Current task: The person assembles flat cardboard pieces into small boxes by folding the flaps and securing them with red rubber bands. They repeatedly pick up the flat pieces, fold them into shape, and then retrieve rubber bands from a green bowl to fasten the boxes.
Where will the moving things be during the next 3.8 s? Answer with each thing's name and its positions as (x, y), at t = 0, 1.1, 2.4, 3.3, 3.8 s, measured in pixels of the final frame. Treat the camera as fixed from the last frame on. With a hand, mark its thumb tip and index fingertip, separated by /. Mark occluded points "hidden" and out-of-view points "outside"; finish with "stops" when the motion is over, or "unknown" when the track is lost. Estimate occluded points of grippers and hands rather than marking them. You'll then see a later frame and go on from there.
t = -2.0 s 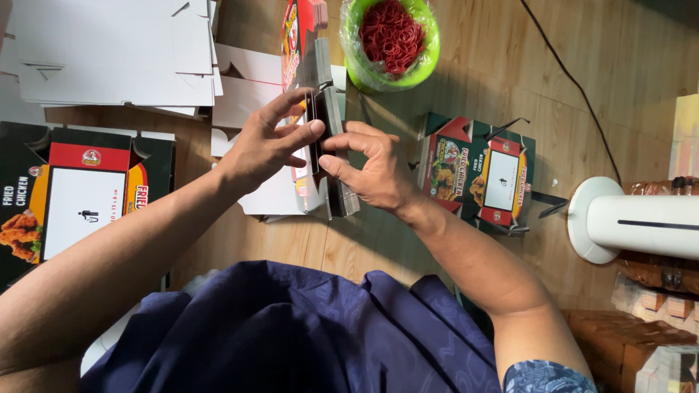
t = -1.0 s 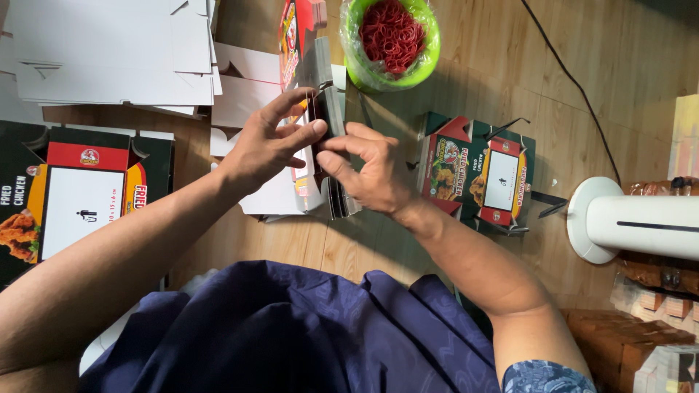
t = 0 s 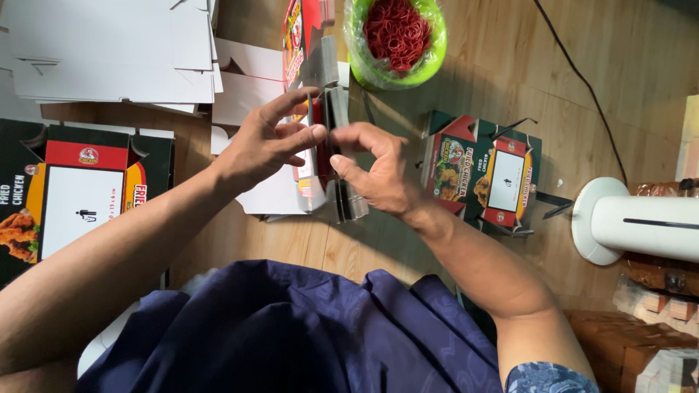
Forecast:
stack of large fried chicken box blanks: (328, 115) (302, 113) (306, 140) (296, 144) (294, 144)
left hand: (320, 131)/(320, 93) (303, 147)/(283, 127) (288, 168)/(284, 147) (244, 162)/(228, 166) (104, 58)/(25, 38)
right hand: (334, 161)/(334, 139) (316, 119)/(309, 116) (393, 35)/(395, 43) (348, 155)/(345, 162) (330, 125)/(343, 109)

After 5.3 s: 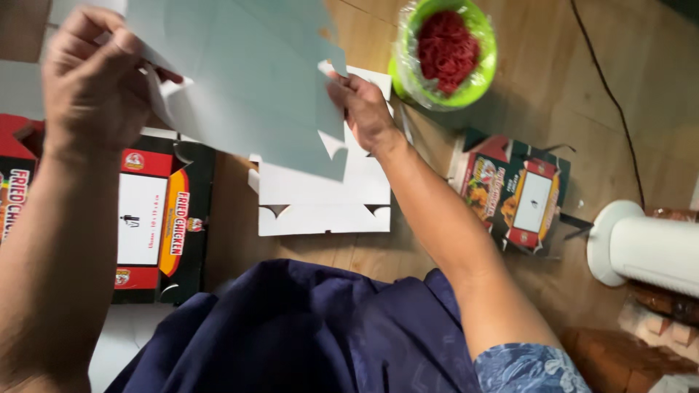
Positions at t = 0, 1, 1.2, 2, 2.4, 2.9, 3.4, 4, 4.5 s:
stack of large fried chicken box blanks: (325, 191) (325, 144) (326, 144) (326, 143) (326, 130) (334, 112) (306, 127) (309, 115) (346, 122)
single white cardboard box blank: (240, 76) (325, 135) (325, 135) (325, 138) (326, 128) hidden hidden hidden hidden
left hand: (129, 39)/(128, 53) (264, 171)/(257, 184) (265, 173)/(256, 188) (276, 158)/(268, 176) (293, 148)/(291, 156) (306, 135)/(284, 127) (284, 141)/(269, 124) (341, 111)/(324, 97) (329, 106)/(303, 93)
right hand: (335, 85)/(330, 80) (377, 155)/(389, 152) (378, 156)/(390, 151) (375, 156)/(388, 163) (373, 159)/(376, 163) (419, 143)/(419, 140) (360, 116)/(377, 96) (374, 115)/(376, 79) (421, 132)/(418, 103)

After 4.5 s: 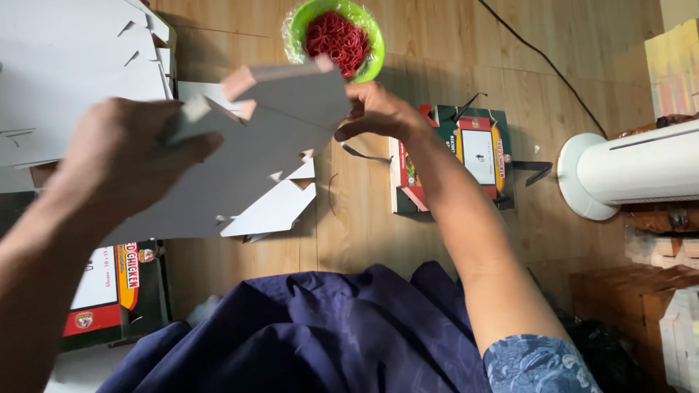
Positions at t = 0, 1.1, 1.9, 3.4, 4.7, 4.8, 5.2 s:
stack of large fried chicken box blanks: (240, 153) (193, 130) (234, 159) (227, 156) (222, 170) (226, 165) (224, 160)
red rubber band: hidden hidden (347, 76) (271, 104) (290, 130) (305, 135) (309, 129)
left hand: (209, 144)/(187, 140) (134, 111)/(4, 22) (294, 159)/(270, 134) (257, 103)/(258, 101) (282, 142)/(264, 125) (289, 156)/(265, 129) (277, 158)/(257, 145)
right hand: (337, 138)/(327, 112) (262, 130)/(293, 115) (345, 74)/(345, 71) (286, 105)/(283, 92) (316, 132)/(293, 136) (352, 92)/(321, 87) (318, 152)/(309, 108)

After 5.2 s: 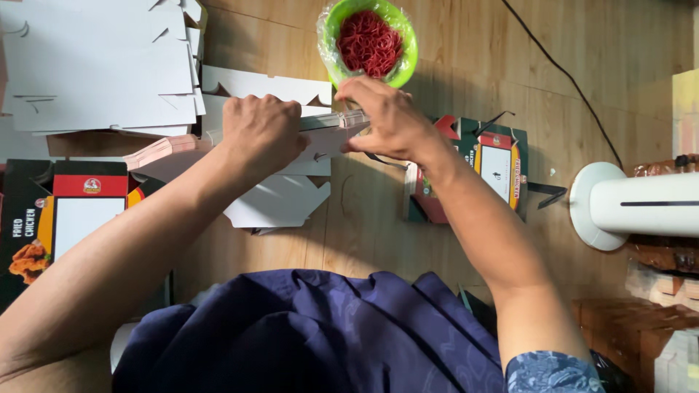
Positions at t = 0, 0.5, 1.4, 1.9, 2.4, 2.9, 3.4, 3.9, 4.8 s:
stack of large fried chicken box blanks: (253, 142) (250, 141) (235, 149) (272, 178) (294, 156) (298, 166) (308, 171) (230, 154) (79, 220)
red rubber band: (341, 120) (322, 106) (279, 74) (318, 146) hidden hidden hidden hidden (148, 208)
left hand: (306, 146)/(287, 130) (304, 139)/(290, 128) (168, 77)/(166, 98) (242, 124)/(239, 120) (262, 204)/(279, 179) (281, 243)/(290, 205) (224, 169)/(227, 171) (120, 185)/(119, 181) outside
right hand: (348, 144)/(344, 99) (344, 133)/(341, 109) (372, 116)/(364, 98) (344, 161)/(356, 123) (373, 178)/(351, 156) (366, 194)/(358, 191) (373, 191)/(363, 183) (311, 179)/(303, 165) (174, 234)/(149, 243)

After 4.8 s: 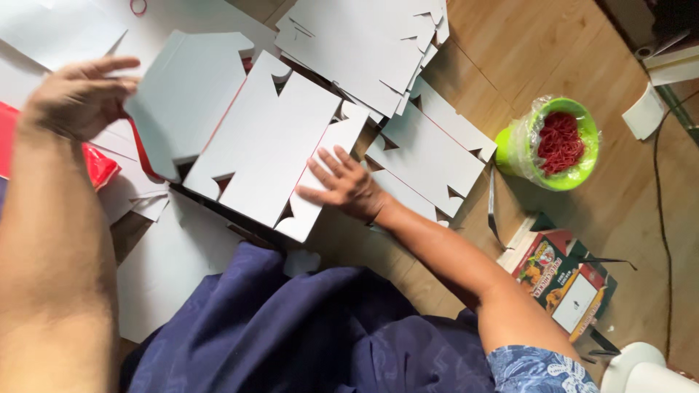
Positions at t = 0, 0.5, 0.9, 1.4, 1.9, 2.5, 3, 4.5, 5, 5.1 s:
stack of large fried chicken box blanks: (246, 136) (222, 132) (241, 144) stops
stack of small fried chicken box blanks: (557, 282) (557, 282) (557, 282) (557, 282) (538, 259) (551, 255) (572, 258) (486, 163) (467, 140) (474, 143)
red rubber band: (311, 158) (286, 167) hidden hidden hidden hidden hidden hidden hidden hidden
left hand: (132, 82)/(138, 60) (182, 79)/(137, 37) (295, 142)/(271, 87) (432, 216)/(465, 177) (473, 266)/(481, 252) (483, 239)/(480, 233) (523, 244)/(519, 245) (455, 141)/(430, 132) (452, 139)/(422, 157) (456, 142)/(429, 149)
right hand: (315, 187)/(296, 183) (299, 212)/(279, 171) (307, 196)/(310, 147) (428, 225)/(463, 189) (488, 277)/(503, 275) (485, 277)/(504, 265) (519, 279)/(543, 270) (531, 164)/(532, 164) (433, 155)/(422, 159) (448, 158)/(435, 159)

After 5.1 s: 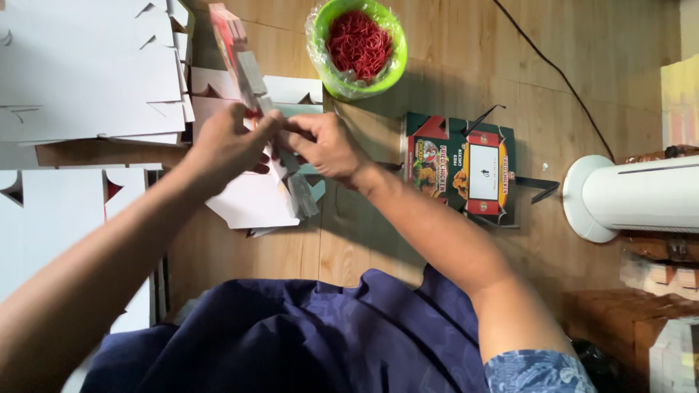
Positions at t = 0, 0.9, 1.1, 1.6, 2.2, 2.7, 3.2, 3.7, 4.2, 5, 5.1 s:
left hand: (276, 114)/(265, 133) (292, 125)/(288, 105) (291, 124)/(286, 104) (288, 125)/(285, 105) (288, 125)/(287, 108) (291, 126)/(287, 106) (290, 126)/(288, 105) (290, 124)/(288, 104) (291, 125)/(290, 108) (287, 129)/(286, 104) (287, 128)/(285, 104)
right hand: (277, 136)/(271, 143) (309, 154)/(303, 131) (314, 148)/(306, 127) (306, 158)/(301, 138) (313, 150)/(304, 135) (309, 161)/(305, 142) (311, 161)/(307, 141) (312, 154)/(306, 124) (307, 153)/(306, 141) (306, 163)/(304, 145) (306, 165)/(304, 145)

